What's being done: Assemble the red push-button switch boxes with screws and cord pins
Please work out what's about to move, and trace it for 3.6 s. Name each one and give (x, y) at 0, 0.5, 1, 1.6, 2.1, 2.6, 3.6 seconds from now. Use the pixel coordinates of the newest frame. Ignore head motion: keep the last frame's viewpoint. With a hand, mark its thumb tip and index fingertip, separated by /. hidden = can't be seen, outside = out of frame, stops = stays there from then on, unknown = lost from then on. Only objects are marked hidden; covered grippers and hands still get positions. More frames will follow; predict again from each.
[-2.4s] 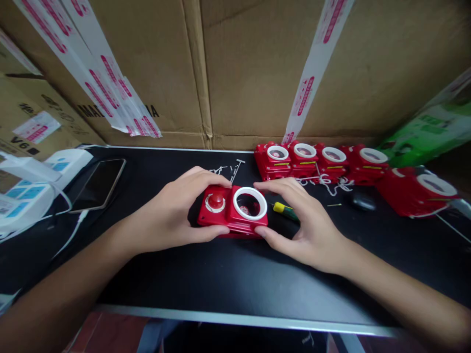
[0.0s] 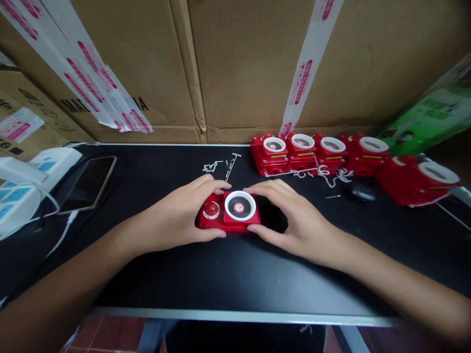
red switch box with white ring and push button: (229, 212) (230, 212) (230, 212) (230, 212) (230, 211) (224, 217) (218, 215)
left hand: (222, 232)/(230, 191) (225, 233)/(231, 202) (226, 232)/(231, 202) (225, 231)/(234, 198) (231, 232)/(235, 201) (220, 237)/(229, 212) (213, 235)/(223, 207)
right hand: (249, 227)/(242, 196) (247, 234)/(243, 197) (248, 234)/(245, 197) (259, 222)/(249, 193) (260, 220)/(249, 189) (245, 159)/(238, 162) (230, 158)/(230, 160)

